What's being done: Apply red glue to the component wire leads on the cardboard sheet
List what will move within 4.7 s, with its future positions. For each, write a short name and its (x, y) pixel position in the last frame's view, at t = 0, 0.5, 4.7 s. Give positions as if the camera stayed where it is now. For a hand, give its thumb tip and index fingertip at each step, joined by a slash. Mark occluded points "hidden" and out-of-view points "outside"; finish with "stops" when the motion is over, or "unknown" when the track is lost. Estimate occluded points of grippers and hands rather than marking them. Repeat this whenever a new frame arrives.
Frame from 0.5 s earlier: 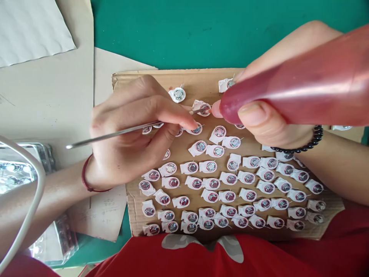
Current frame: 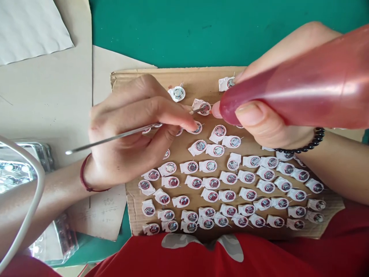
metal tweezers: (134, 132) (135, 134) (79, 237)
left hand: (184, 119)/(189, 125) (190, 124)/(194, 126) (105, 210)/(110, 211)

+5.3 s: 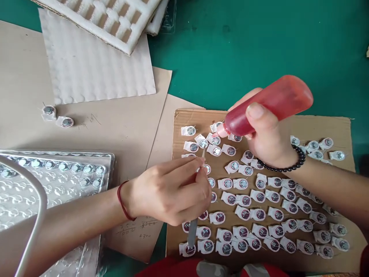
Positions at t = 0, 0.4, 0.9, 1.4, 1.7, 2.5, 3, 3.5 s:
red glue squeeze bottle: (268, 105) (250, 118) (247, 119) (250, 117) (252, 117) (261, 128) (263, 131) hidden
metal tweezers: (197, 200) (196, 198) (196, 196) (197, 195) (196, 195) (196, 195) (192, 195) (177, 149)
left hand: (203, 187)/(207, 186) (200, 185)/(203, 183) (200, 184)/(205, 183) (200, 185)/(203, 184) (201, 183)/(202, 184) (202, 181)/(203, 183) (200, 178)/(205, 179) (187, 148)/(201, 158)
right hand: (251, 105)/(237, 119) (218, 135)/(228, 131) (215, 136)/(228, 136) (218, 132)/(228, 135) (218, 132)/(232, 134) (223, 141)/(245, 140) (226, 141)/(239, 140) unknown

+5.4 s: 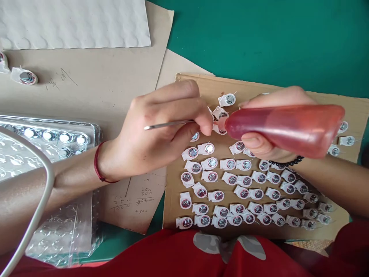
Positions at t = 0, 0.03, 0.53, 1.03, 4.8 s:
red glue squeeze bottle: (285, 129) (286, 125) (293, 116) (296, 112) hidden
metal tweezers: (179, 122) (177, 122) (161, 122) (161, 123) hidden
left hand: (192, 115)/(207, 133) (193, 116)/(207, 133) (197, 117)/(208, 132) (205, 118)/(210, 131) unknown
right hand: (231, 136)/(229, 131) (231, 136)/(229, 131) (237, 128)/(226, 123) (239, 120)/(231, 120) unknown

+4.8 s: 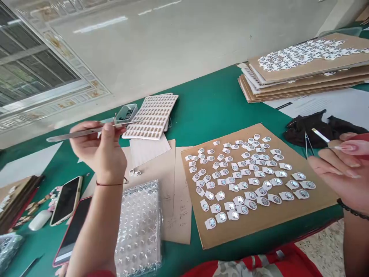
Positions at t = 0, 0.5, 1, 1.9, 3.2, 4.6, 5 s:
red glue squeeze bottle: hidden hidden (236, 118) (193, 136) (193, 141) (196, 141) (196, 138)
metal tweezers: (92, 131) (169, 156) (185, 169) (190, 174) (191, 175) (188, 172) (181, 168)
left hand: (116, 126)/(99, 126) (175, 155)/(175, 152) (187, 170)/(189, 169) (191, 173)/(193, 170) (191, 173)/(193, 170) (190, 170)/(191, 168) (185, 165)/(189, 163)

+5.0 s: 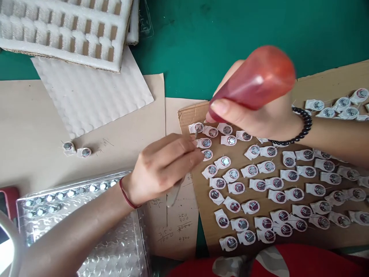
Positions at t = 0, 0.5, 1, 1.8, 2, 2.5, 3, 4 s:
red glue squeeze bottle: (254, 82) (250, 103) (246, 105) (253, 103) (254, 101) (259, 97) (262, 95) (258, 97)
metal tweezers: (182, 171) (163, 147) (163, 149) (162, 151) (161, 151) (161, 152) stops
left hand: (192, 158)/(204, 158) (184, 139)/(192, 146) (180, 141)/(193, 147) (181, 141)/(195, 147) (181, 142)/(194, 148) (182, 141)/(195, 149) stops
right hand: (212, 110)/(224, 107) (209, 130)/(212, 124) (207, 140)/(211, 123) (209, 127)/(219, 119) (211, 125)/(220, 121) (216, 122)/(223, 115) (216, 121)/(223, 116) (218, 115)/(222, 115)

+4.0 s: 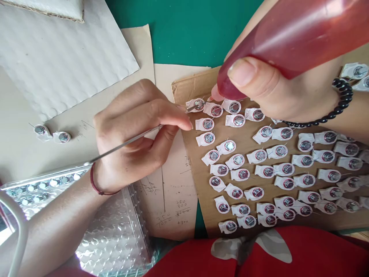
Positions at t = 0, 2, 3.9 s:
metal tweezers: (140, 135) hidden (261, 200)

